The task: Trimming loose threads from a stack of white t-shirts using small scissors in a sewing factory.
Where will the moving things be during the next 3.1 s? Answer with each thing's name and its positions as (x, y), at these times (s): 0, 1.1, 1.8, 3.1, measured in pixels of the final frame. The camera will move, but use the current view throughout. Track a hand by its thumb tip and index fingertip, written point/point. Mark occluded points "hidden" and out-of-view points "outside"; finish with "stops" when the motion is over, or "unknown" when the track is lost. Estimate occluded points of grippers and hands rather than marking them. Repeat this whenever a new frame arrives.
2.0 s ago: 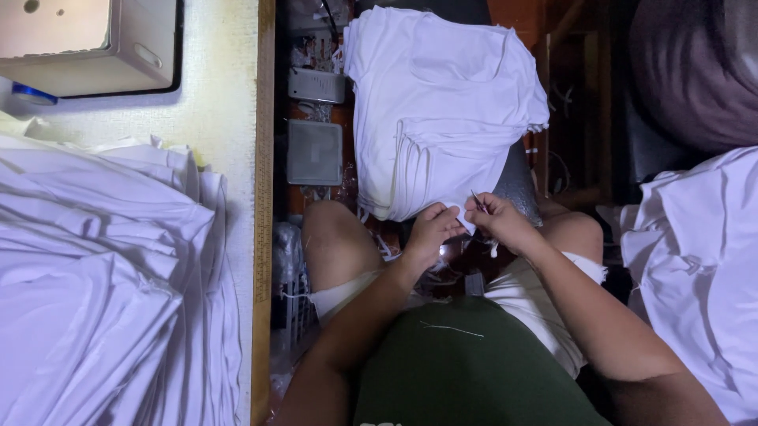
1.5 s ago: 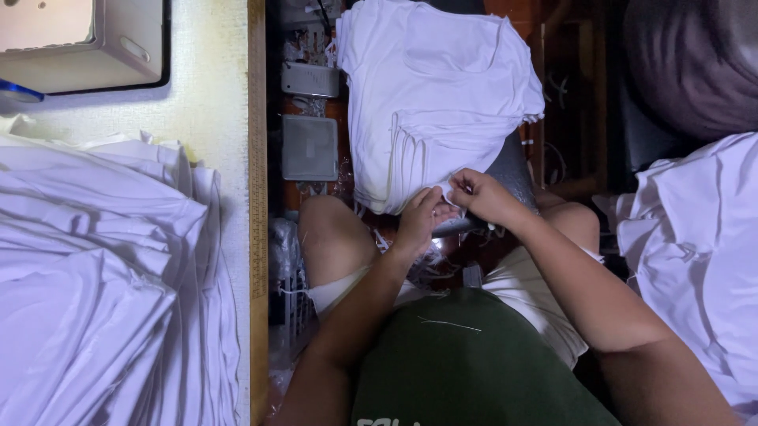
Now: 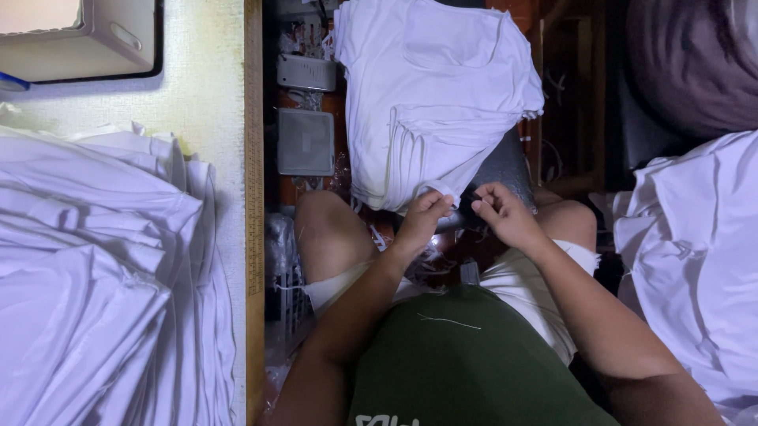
small black thread scissors: (480, 199) (492, 190) (519, 227) (461, 218)
stack of white t-shirts: (431, 101) (432, 96) (434, 106) (427, 126)
left hand: (452, 195)/(452, 203) (428, 150)/(433, 150) (483, 254)/(492, 213) (356, 180)/(359, 175)
right hand: (480, 204)/(481, 192) (481, 185)/(483, 189) (506, 225)/(505, 226) (453, 217)/(453, 212)

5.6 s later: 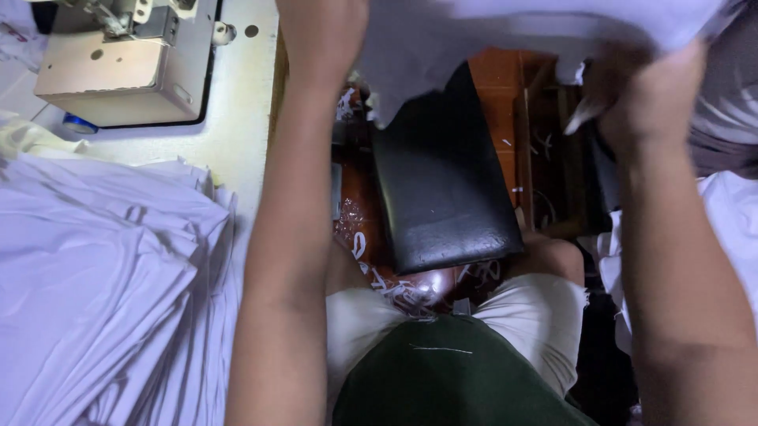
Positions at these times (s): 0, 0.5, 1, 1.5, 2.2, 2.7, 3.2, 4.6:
small black thread scissors: hidden (480, 245) (504, 210) (478, 232) (444, 262) (463, 244) (475, 243) (455, 247)
stack of white t-shirts: (509, 30) (432, 157) (426, 147) (427, 147) (434, 164) (428, 163) (429, 167) (434, 156)
right hand: (603, 39)/(634, 38) (478, 255)/(469, 236) (505, 215)/(495, 204) (484, 148)/(490, 147) (444, 266)/(443, 254) (450, 245)/(449, 245) (461, 241)/(458, 242) (443, 248)/(442, 253)

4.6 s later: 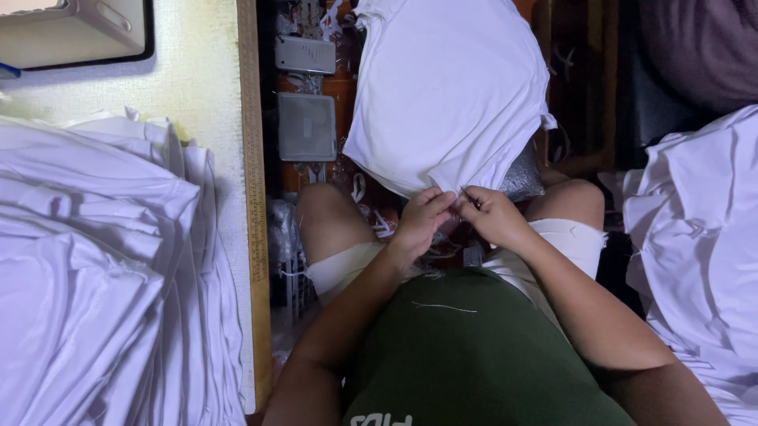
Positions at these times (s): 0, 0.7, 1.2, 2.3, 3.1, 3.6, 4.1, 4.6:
small black thread scissors: (474, 201) (471, 193) (467, 197) (471, 186) (470, 189) (472, 210) (488, 188) (475, 187)
stack of white t-shirts: (450, 91) (451, 90) (453, 90) (453, 88) (453, 87) (453, 86) (453, 85) (452, 72)
left hand: (455, 189)/(451, 194) (442, 181)/(439, 188) (445, 180)/(445, 185) (437, 173)/(433, 182) (443, 177)/(441, 184) (443, 175)/(442, 186) (440, 175)/(440, 186) (448, 185)/(446, 188)
right hand: (460, 202)/(459, 207) (468, 204)/(473, 186) (467, 204)/(468, 193) (466, 200)/(473, 181) (465, 198)/(472, 180) (466, 225)/(468, 205) (475, 193)/(477, 182) (461, 190)/(467, 174)

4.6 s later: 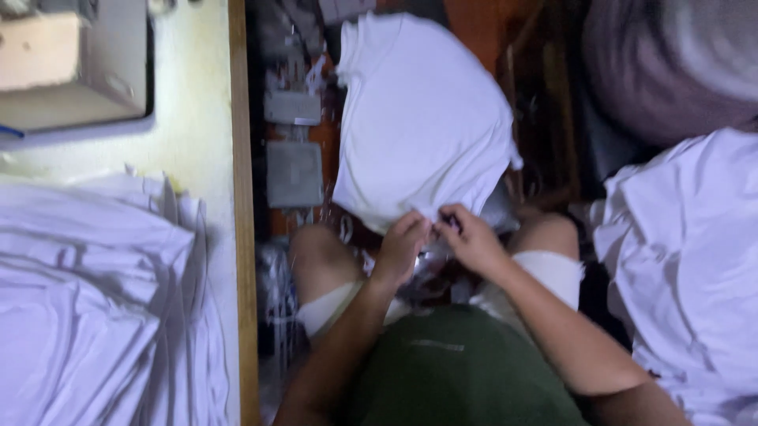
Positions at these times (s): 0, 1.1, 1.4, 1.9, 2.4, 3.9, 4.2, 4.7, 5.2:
small black thread scissors: (451, 221) (460, 208) (461, 210) (466, 207) (470, 208) (475, 207) (474, 224) (463, 228) (487, 206)
stack of white t-shirts: (423, 121) (421, 132) stops
left hand: (427, 220)/(426, 223) (420, 217)/(421, 233) (449, 220)/(442, 215) (431, 221)/(435, 218) (442, 218)/(443, 219) (453, 244)/(435, 225) (391, 168)/(379, 154) (430, 240)/(431, 235) (430, 209)/(428, 224)
right hand: (439, 224)/(443, 209) (446, 214)/(446, 216) (448, 215)/(448, 216) (453, 211)/(454, 212) (457, 213)/(457, 214) (461, 212)/(464, 214) (459, 222)/(460, 219) (451, 230)/(451, 232) (470, 207)/(468, 208)

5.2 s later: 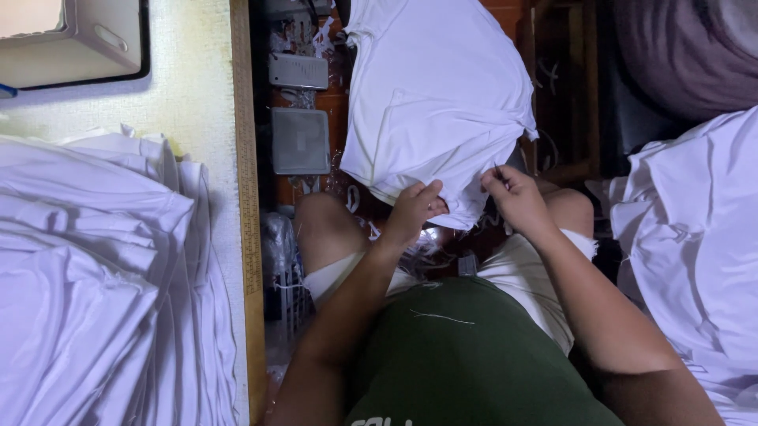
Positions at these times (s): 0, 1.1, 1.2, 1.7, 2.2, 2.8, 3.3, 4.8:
small black thread scissors: (501, 179) (478, 193) (476, 191) (459, 190) (468, 197) (464, 197) (477, 207) (482, 184)
left hand: (440, 180)/(437, 196) (424, 167)/(432, 177) (425, 165)/(432, 176) (426, 172)/(429, 183) (424, 171)/(429, 182) (425, 170)/(427, 183) (425, 170)/(428, 183) (447, 190)/(455, 190)
right hand: (483, 179)/(481, 180) (466, 202)/(470, 184) (471, 199)/(474, 183) (456, 199)/(458, 184) (464, 206)/(468, 189) (460, 204)/(463, 189) (464, 215)/(466, 201) (467, 188)/(470, 190)

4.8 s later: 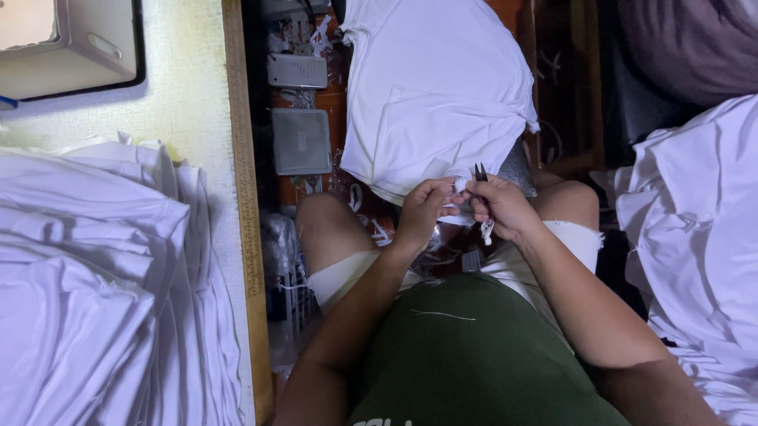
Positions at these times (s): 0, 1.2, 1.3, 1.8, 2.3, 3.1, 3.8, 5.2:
small black thread scissors: (481, 180) (495, 177) (498, 177) (476, 196) (472, 186) (502, 173) (486, 172) (470, 175)
left hand: (446, 187)/(454, 187) (453, 219)/(443, 248) (453, 228)/(433, 245) (394, 132)/(395, 124) (456, 219)/(453, 209) (446, 163)/(445, 172) (447, 155)/(447, 163) (440, 158)/(439, 166)
right hand: (466, 185)/(468, 187) (478, 181)/(478, 184) (480, 181)/(480, 184) (471, 202)/(472, 190) (468, 192)/(469, 186) (486, 171)/(484, 169) (482, 174)/(480, 171) (466, 181)/(473, 175)

